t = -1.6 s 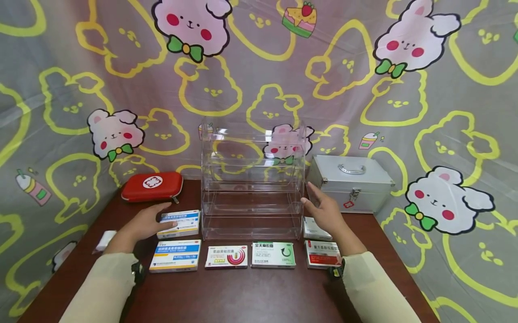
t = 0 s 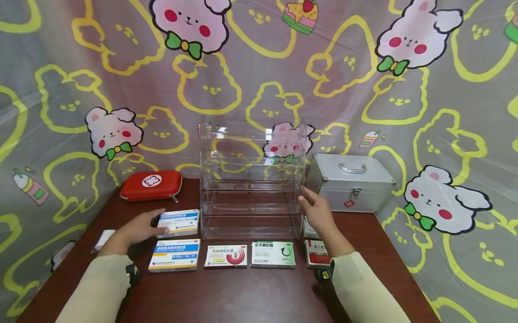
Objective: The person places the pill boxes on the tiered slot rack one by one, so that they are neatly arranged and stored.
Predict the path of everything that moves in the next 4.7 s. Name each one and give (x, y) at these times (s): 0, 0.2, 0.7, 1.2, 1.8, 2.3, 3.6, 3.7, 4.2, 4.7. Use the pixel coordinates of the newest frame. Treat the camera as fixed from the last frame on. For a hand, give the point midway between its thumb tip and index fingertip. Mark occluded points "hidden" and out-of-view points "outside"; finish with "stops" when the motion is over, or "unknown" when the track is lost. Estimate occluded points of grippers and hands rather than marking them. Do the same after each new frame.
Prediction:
blue and white pill box: (178, 223) (178, 223) (177, 221) (176, 221) (167, 209) (163, 160) (245, 112) (247, 113) (262, 116) (269, 119)
left hand: (165, 221) (165, 220) (164, 220) (162, 220) (147, 204) (139, 159) (224, 105) (226, 106) (242, 107) (249, 109)

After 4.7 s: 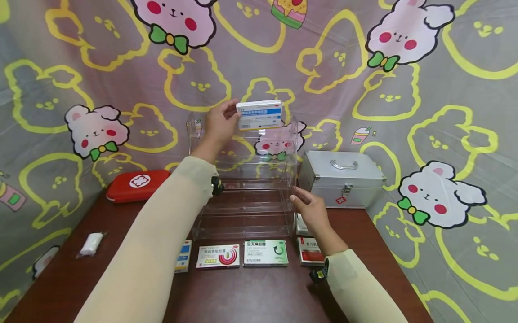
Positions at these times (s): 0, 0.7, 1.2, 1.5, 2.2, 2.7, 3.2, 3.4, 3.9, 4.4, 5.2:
blue and white pill box: (183, 257) (183, 257) (183, 257) (183, 257) (183, 257) (183, 257) (183, 257) (183, 257) (152, 263) (148, 258) (141, 239)
left hand: (239, 106) (244, 110) (244, 109) (240, 109) (216, 150) (182, 201) (154, 241) (149, 250) (149, 255) (149, 249) (142, 225)

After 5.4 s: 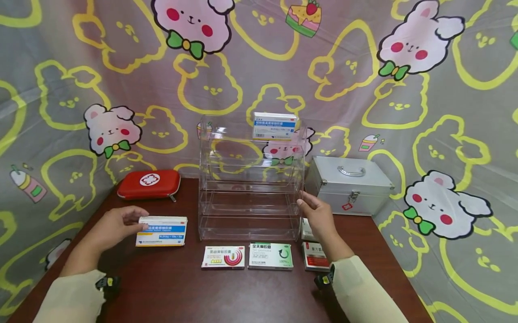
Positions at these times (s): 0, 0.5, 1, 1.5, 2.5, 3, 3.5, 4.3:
blue and white pill box: (161, 231) (153, 176) (193, 111) (217, 95) (225, 118) (226, 122) stops
left hand: (147, 222) (130, 175) (170, 114) (195, 97) (206, 108) (207, 111) (206, 111) (200, 167)

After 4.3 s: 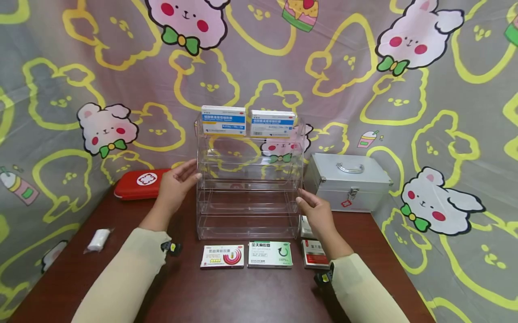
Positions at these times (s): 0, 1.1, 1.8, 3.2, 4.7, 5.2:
small white pill box: (306, 228) (306, 228) (306, 228) (315, 228) (324, 225) (331, 214)
left hand: (197, 166) (201, 187) stops
right hand: (298, 194) (298, 195) (298, 195) (325, 225) (335, 223) (344, 214)

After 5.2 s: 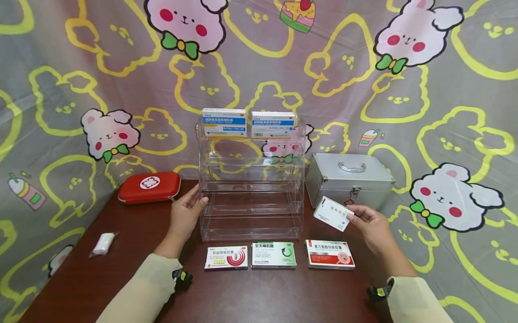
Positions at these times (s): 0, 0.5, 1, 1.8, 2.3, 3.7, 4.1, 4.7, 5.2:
small white pill box: (333, 214) (308, 190) (269, 161) (250, 147) (242, 147) (231, 152) stops
right hand: (346, 213) (323, 189) (282, 159) (260, 143) (252, 141) (245, 145) (269, 173) (323, 221) (345, 245)

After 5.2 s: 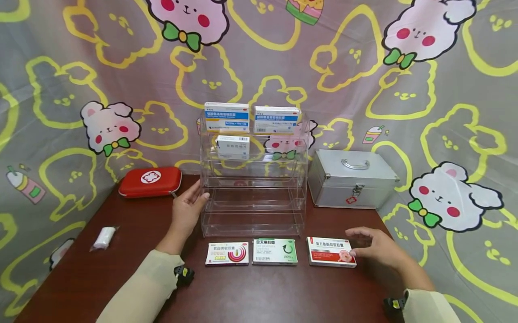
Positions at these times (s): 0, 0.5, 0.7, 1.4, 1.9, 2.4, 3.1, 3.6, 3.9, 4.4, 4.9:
red and white pill box: (331, 252) (333, 252) (333, 253) (333, 245) (336, 227) (309, 186) (276, 134) (277, 140) (275, 145) stops
right hand: (346, 243) (344, 247) (344, 250) (345, 242) (352, 218) (330, 179) (298, 131) (294, 132) (292, 135) (291, 140) (293, 149)

